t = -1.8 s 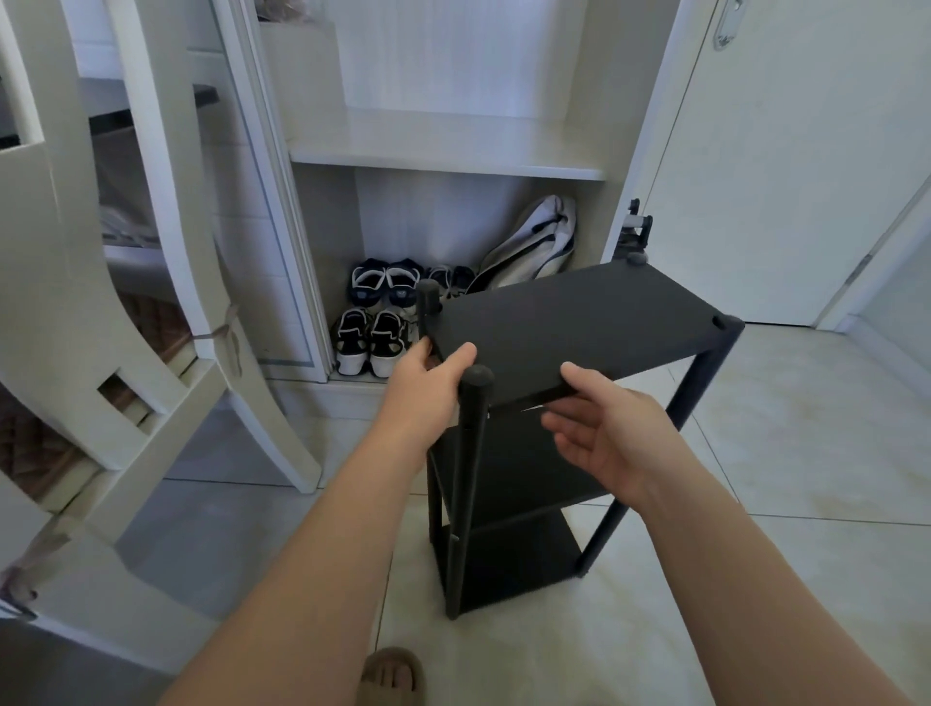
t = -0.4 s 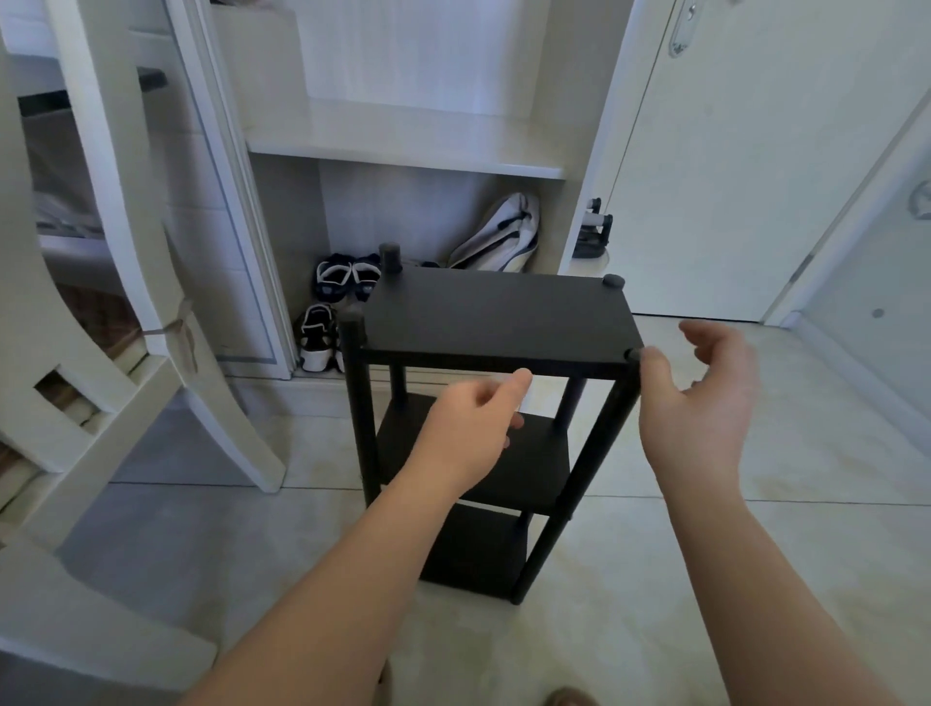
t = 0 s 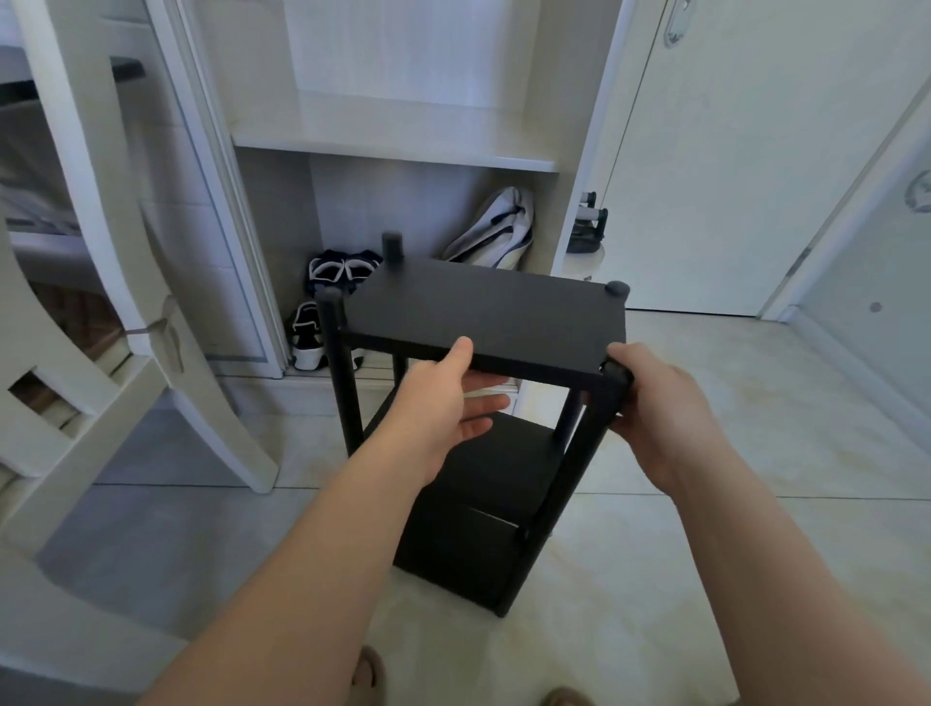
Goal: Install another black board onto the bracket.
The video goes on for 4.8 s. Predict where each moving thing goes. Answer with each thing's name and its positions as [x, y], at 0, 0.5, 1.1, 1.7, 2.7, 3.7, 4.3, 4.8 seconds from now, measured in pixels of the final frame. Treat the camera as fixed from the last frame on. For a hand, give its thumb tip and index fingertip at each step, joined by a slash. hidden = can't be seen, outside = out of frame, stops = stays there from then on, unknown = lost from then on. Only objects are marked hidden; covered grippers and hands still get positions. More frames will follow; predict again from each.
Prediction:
black three-tier rack: [477, 454] [477, 461] [448, 449] [453, 455] [458, 453] [477, 466] [497, 529] [429, 530]
left hand: [464, 339]/[482, 357] [506, 350]/[522, 374] [421, 330]/[429, 347] [421, 350]/[429, 359] [452, 490]/[442, 493] [594, 491]/[576, 497] [597, 586]/[600, 589] [537, 587]/[527, 588]
right hand: [606, 348]/[592, 368] [595, 339]/[581, 361] [552, 326]/[528, 349] [538, 346]/[538, 355] [558, 379]/[540, 340] [643, 480]/[629, 453] [675, 604]/[667, 578] [596, 599]/[593, 584]

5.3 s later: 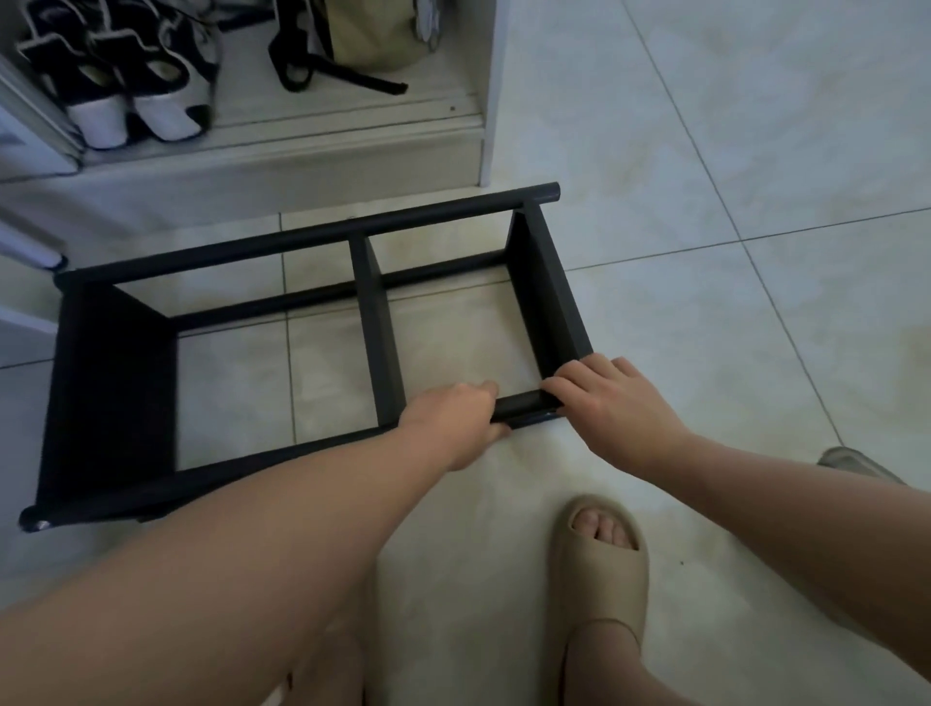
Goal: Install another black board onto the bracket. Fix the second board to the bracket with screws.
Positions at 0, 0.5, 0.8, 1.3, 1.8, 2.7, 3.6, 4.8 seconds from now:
black three-tier rack: [377, 335] [371, 329] [370, 342] [370, 342] [370, 342] [363, 307] [331, 311] [333, 312]
silver screw: hidden hidden hidden hidden hidden [692, 421] [606, 410] [594, 416]
left hand: [507, 422]/[483, 409] [629, 459]/[625, 376] [740, 507]/[718, 432] [809, 509]/[768, 485] [801, 497]/[797, 513] [571, 392]/[552, 408] [592, 367]/[576, 388] [585, 377]/[566, 396]
right hand: [583, 409]/[559, 390] [735, 478]/[713, 390] [888, 574]/[865, 477] [852, 579]/[844, 564] [799, 560]/[808, 558] [720, 423]/[698, 429] [620, 424]/[615, 418] [604, 427]/[600, 426]

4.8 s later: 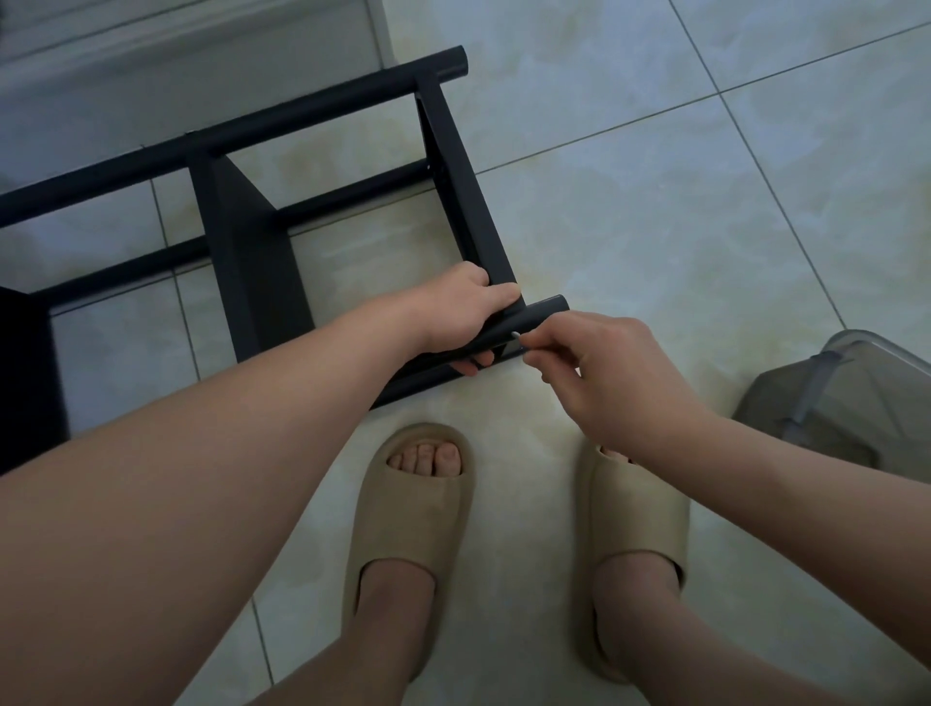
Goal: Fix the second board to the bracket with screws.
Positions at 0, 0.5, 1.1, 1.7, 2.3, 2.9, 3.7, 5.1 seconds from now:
black three-tier rack: [250, 262] [246, 265] [249, 269] [251, 268] [249, 271] [253, 278] stops
silver screw: [519, 338] [511, 349] hidden hidden hidden [516, 363] hidden hidden
left hand: [514, 290]/[500, 318] [514, 295]/[497, 320] [509, 300]/[497, 329] [509, 301]/[498, 330] [511, 300]/[503, 328] [510, 307]/[500, 334] [506, 308]/[492, 341] [501, 316]/[477, 342]
right hand: [533, 349]/[529, 349] [514, 354]/[516, 360] [519, 358]/[515, 362] [510, 355]/[526, 362] [509, 351]/[530, 352] [508, 365]/[532, 358] [510, 352]/[522, 348] [492, 379]/[530, 357]

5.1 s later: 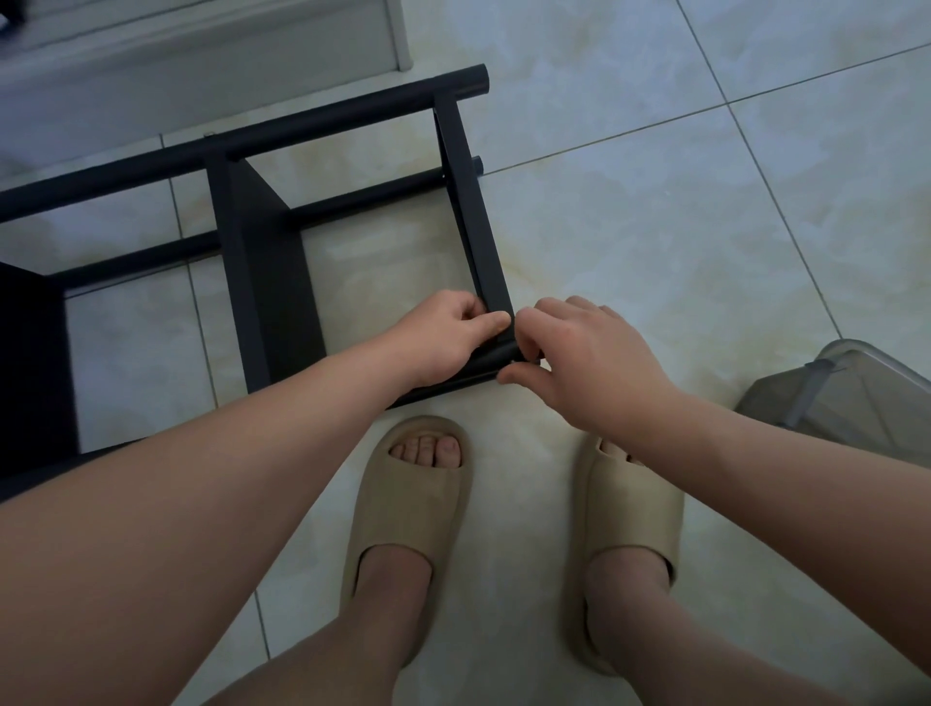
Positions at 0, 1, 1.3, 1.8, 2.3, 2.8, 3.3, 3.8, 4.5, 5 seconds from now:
black three-tier rack: [265, 274] [265, 265] [285, 243] [292, 244] [292, 244] [294, 243] [295, 232] [299, 247] stops
silver screw: hidden hidden [538, 312] [571, 291] [606, 270] [600, 247] [587, 232] [586, 261] [570, 318] [556, 322]
left hand: [506, 313]/[482, 337] [510, 300]/[495, 328] [539, 256]/[529, 288] [540, 259]/[530, 291] [559, 261]/[543, 291] [559, 265]/[542, 292] [562, 243]/[532, 275] [548, 269]/[529, 308] [545, 271]/[525, 313] [542, 270]/[522, 315]
right hand: [495, 373]/[533, 353] [507, 359]/[539, 327] [551, 304]/[573, 302] [577, 319]/[563, 314] [624, 278]/[603, 272] [611, 260]/[586, 268] [607, 238]/[576, 238] [601, 267]/[575, 267] [583, 326]/[591, 333] [557, 323]/[573, 329]

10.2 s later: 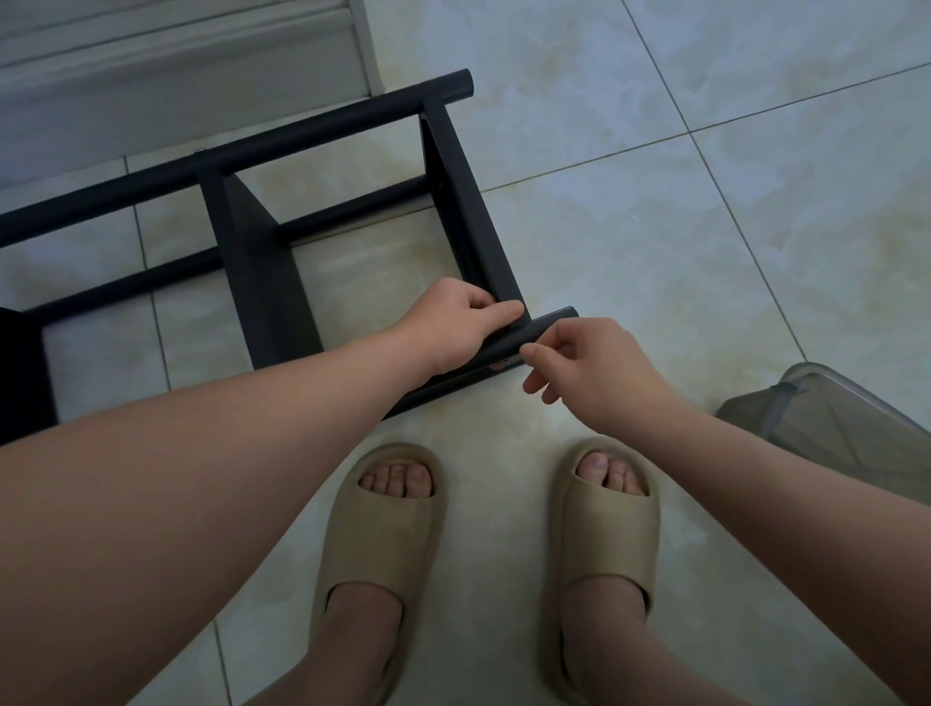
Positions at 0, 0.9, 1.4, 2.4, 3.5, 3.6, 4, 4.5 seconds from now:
small metal nut: hidden hidden hidden [781, 494] [862, 393] [795, 354] hidden hidden
left hand: [519, 303]/[509, 338] [515, 299]/[507, 323] [625, 354]/[606, 268] [776, 438]/[818, 377] [752, 270]/[791, 356] [690, 242]/[732, 336] [478, 263]/[490, 298] [513, 269]/[483, 303]
right hand: [524, 343]/[532, 369] [530, 334]/[550, 312] [672, 430]/[673, 331] [800, 513]/[782, 479] [859, 409]/[865, 358] [799, 370]/[791, 317] [559, 273]/[549, 247] [521, 343]/[538, 332]

